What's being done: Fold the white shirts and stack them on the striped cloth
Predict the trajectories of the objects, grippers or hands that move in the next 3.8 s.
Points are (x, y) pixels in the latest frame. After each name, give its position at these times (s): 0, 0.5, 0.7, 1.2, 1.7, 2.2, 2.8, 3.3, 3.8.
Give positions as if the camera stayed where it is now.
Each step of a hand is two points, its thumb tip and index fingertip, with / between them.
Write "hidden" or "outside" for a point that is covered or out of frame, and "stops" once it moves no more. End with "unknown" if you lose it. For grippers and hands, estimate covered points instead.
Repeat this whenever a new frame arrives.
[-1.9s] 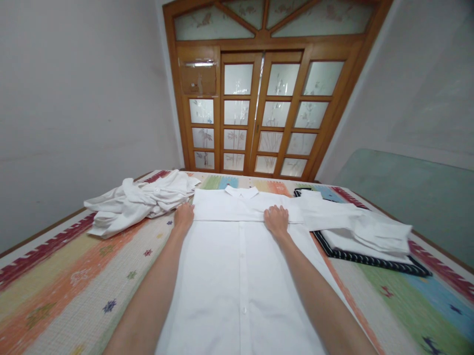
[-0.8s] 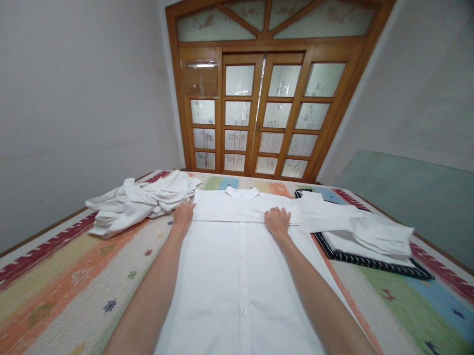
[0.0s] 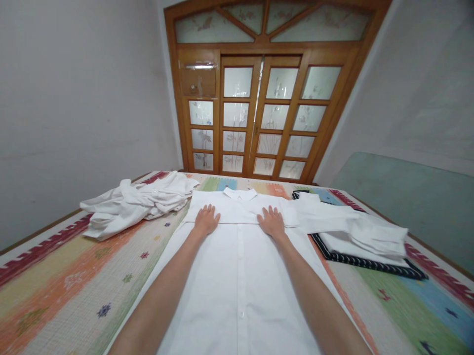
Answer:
left hand: (218, 214)/(213, 207) (212, 213)/(205, 205) (200, 210)/(195, 204) (193, 207)/(191, 208) (186, 206)/(188, 207) (188, 208)/(191, 203) (206, 211)/(200, 204) (219, 211)/(210, 203) (217, 212)/(210, 205)
right hand: (259, 215)/(263, 209) (260, 214)/(266, 210) (265, 212)/(269, 212) (266, 213)/(269, 212) (267, 214)/(271, 212) (263, 215)/(271, 209) (263, 216)/(271, 209) (259, 216)/(258, 209) (264, 212)/(273, 209)

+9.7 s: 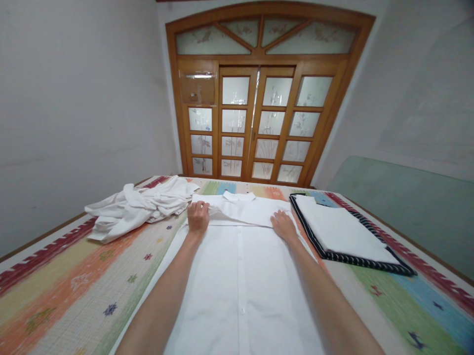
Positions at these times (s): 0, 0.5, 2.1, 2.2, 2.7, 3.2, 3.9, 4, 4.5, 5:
white button-up shirt: (241, 264) (240, 262) (240, 264) (241, 263) (241, 259) (242, 255) (243, 253) (242, 252) (242, 258) (242, 262)
left hand: (205, 209)/(208, 206) (197, 215)/(201, 210) (207, 216)/(204, 212) stops
right hand: (272, 218)/(273, 215) (273, 218)/(272, 215) (273, 217)/(281, 212) (274, 215)/(281, 212) (277, 209)/(281, 207) unknown

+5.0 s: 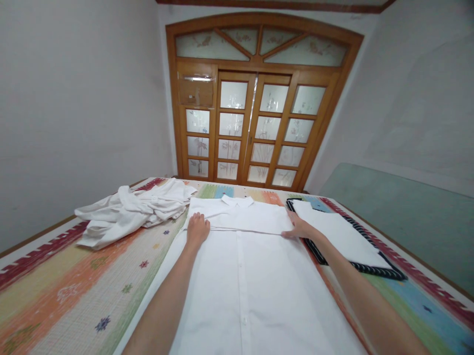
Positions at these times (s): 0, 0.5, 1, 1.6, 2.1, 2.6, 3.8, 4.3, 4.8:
left hand: (205, 221)/(203, 218) (205, 221)/(203, 219) (206, 221)/(204, 219) (205, 221)/(203, 219) (205, 221)/(203, 218) (206, 221)/(204, 218) (219, 222)/(215, 217) (218, 222)/(212, 216) (215, 211)/(208, 205)
right hand: (284, 232)/(285, 212) (300, 236)/(291, 223) (278, 249)/(288, 238) (271, 223)/(277, 216) (272, 217)/(281, 217) (273, 219)/(276, 220) (267, 215)/(274, 211) stops

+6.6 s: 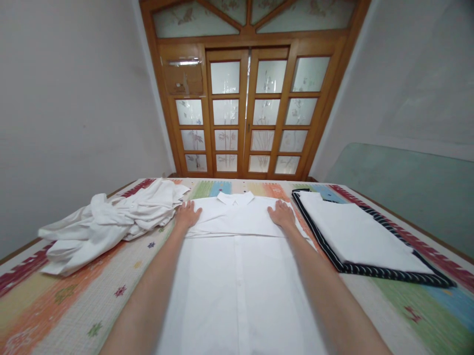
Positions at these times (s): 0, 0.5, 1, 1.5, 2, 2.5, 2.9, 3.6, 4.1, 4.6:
white button-up shirt: (239, 271) (239, 271) (238, 270) (236, 275) (239, 277) (240, 273) (243, 269) (243, 278) (243, 282) (244, 287)
left hand: (199, 210)/(192, 203) (200, 209)/(191, 203) (199, 208)/(189, 203) (196, 208)/(193, 212) (202, 217)/(192, 210) (206, 215)/(194, 208) (208, 213)/(196, 206) (207, 217)/(198, 211) (209, 227)/(203, 218) (210, 234)/(209, 224)
right hand: (271, 208)/(278, 202) (270, 207)/(281, 201) (272, 208)/(288, 204) (275, 218)/(288, 212) (279, 215)/(289, 211) (281, 210)/(288, 206) (281, 209)/(281, 208) (276, 220)/(282, 212) (275, 225)/(281, 215) (272, 246)/(277, 226)

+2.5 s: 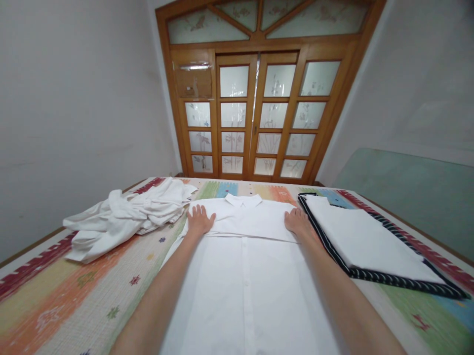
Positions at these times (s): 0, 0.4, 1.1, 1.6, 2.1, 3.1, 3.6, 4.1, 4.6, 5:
white button-up shirt: (245, 272) (248, 269) (248, 277) (248, 281) (249, 286) (252, 312) (250, 293) (250, 303) (253, 309) (253, 316)
left hand: (213, 214)/(202, 207) (216, 212)/(204, 205) (214, 216)/(206, 210) (217, 225)/(211, 217) (218, 232)/(216, 223) (232, 348)/(241, 294) (246, 270)/(247, 251) (246, 274)/(246, 253) (247, 287)/(246, 259) outside/(248, 309)
right hand: (287, 213)/(294, 209) (287, 211)/(287, 211) (282, 222)/(288, 214) (281, 226)/(287, 217) (278, 247)/(283, 228) outside/(264, 327) (251, 294)/(248, 262) outside/(261, 337) outside outside

